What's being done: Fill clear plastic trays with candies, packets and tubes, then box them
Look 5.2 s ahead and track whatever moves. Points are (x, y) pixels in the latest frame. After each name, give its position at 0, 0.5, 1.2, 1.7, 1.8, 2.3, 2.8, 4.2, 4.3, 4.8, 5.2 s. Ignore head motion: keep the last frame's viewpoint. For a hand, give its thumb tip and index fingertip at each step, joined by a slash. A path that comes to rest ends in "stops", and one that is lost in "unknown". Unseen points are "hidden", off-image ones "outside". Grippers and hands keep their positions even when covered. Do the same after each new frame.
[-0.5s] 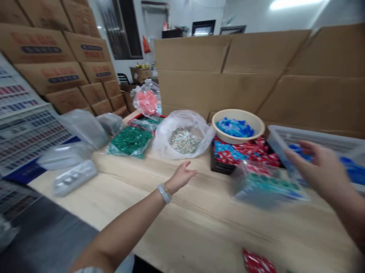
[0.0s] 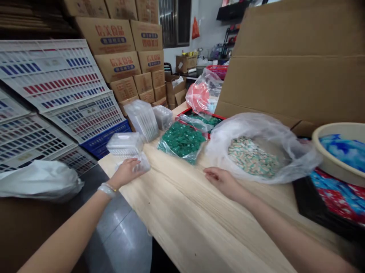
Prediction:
clear plastic tray: hidden hidden hidden (190, 188) (194, 208) (200, 221) stops
clear plastic tray: hidden hidden hidden hidden hidden (140, 171) (140, 171) (181, 190) stops
short stack of empty clear trays: (135, 165) (126, 169) (128, 170) (124, 167) (130, 167) (130, 171) (131, 171) (137, 168) stops
green wrapped candy: hidden hidden hidden hidden hidden hidden hidden hidden hidden (189, 162) (178, 181)
green wrapped candy: hidden hidden hidden hidden hidden hidden hidden hidden hidden (192, 162) (194, 174)
left hand: (146, 171)/(143, 163) (136, 182)/(139, 176) (136, 178)/(139, 175) (128, 182)/(134, 160) (134, 182)/(141, 166) (133, 179)/(140, 168) (133, 179)/(140, 168) (185, 153)/(187, 151) (184, 153)/(186, 150) (191, 163)/(194, 159) (175, 182)/(181, 178)
right hand: (207, 174)/(203, 172) (145, 179)/(145, 177) (145, 177)/(146, 178) (177, 199)/(174, 203) (188, 214)/(186, 216) (141, 175)/(141, 176) (141, 174)/(141, 176) (190, 150)/(188, 148) (190, 151)/(188, 149) (194, 165)/(193, 163) (194, 176)/(193, 175)

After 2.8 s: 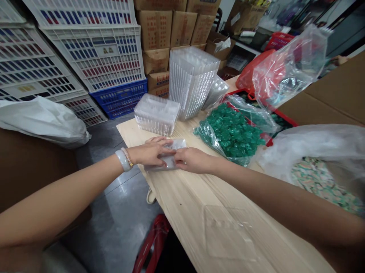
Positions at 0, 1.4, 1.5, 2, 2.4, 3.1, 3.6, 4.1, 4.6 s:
clear plastic tray: (167, 153) (221, 198) stops
green wrapped candy: hidden hidden hidden (264, 177) (234, 194) (236, 190) (237, 186) (252, 202) (229, 187)
green wrapped candy: hidden hidden hidden (271, 177) (261, 193) (245, 185) (252, 185) (256, 197) (244, 184)
left hand: (165, 167)/(175, 154) (244, 155)/(246, 153) (245, 155)/(249, 152) (268, 180)/(270, 174) (228, 193)/(236, 190) (226, 196)/(231, 194) (236, 190)/(243, 184) (256, 204)/(257, 202) (230, 187)/(229, 183)
right hand: (178, 165)/(177, 166) (249, 153)/(245, 147) (250, 153)/(244, 148) (264, 181)/(263, 178) (255, 193)/(252, 191) (245, 188)/(236, 183) (250, 189)/(245, 182) (254, 202)/(246, 193) (241, 186)/(238, 185)

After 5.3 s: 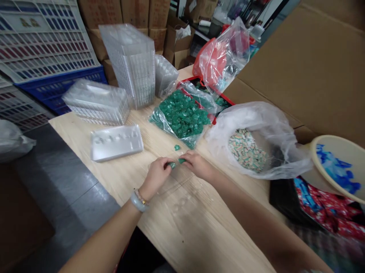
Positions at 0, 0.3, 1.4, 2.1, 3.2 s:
green wrapped candy: (177, 147) (177, 147) (176, 145) (171, 170) (172, 167)
left hand: (169, 167)/(175, 163) (175, 165)/(178, 165) (179, 148)/(180, 145) (162, 178)/(167, 170) (178, 130)/(179, 128)
right hand: (185, 162)/(179, 160) (187, 163)/(184, 153) (191, 155)/(189, 149) (174, 172)/(169, 171) (190, 131)/(189, 128)

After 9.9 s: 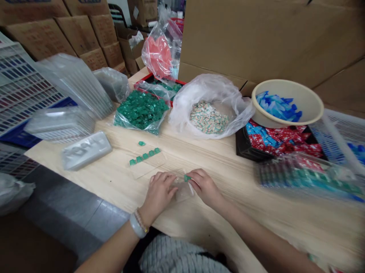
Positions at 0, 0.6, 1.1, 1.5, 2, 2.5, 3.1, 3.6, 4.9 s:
few green wrapped candies: (186, 178) (173, 163) stops
green wrapped candy: (141, 143) (140, 142) (140, 140) (152, 154) (166, 176) (172, 168) (170, 174) (165, 173) hidden
left hand: (177, 187)/(179, 178) (138, 141)/(140, 140) (138, 141)/(140, 141) (152, 149)/(152, 155) (163, 173)/(163, 180) (159, 168)/(159, 174) (167, 170)/(170, 176) (160, 170)/(163, 178) (149, 160)/(155, 159)
right hand: (189, 181)/(183, 179) (172, 153)/(169, 146) (144, 137)/(140, 137) (151, 149)/(150, 147) (169, 176)/(169, 176) (172, 170)/(177, 172) (171, 171)/(175, 176) (168, 173)/(163, 173) (162, 160)/(161, 163)

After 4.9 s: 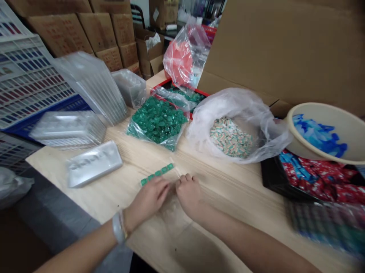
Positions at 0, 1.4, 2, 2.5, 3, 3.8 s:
handful of green wrapped candies: hidden (163, 127) (171, 204) (166, 212) (171, 206) (165, 215)
left hand: (168, 190)/(175, 188) (164, 120)/(167, 120) (176, 196)/(177, 200) (170, 217)/(170, 205) (176, 208)/(180, 199) (169, 215)/(170, 203)
right hand: (180, 187)/(178, 189) (170, 126)/(170, 124) (182, 200)/(177, 194) (179, 212)/(173, 203) (179, 205)/(177, 209) (169, 216)/(159, 208)

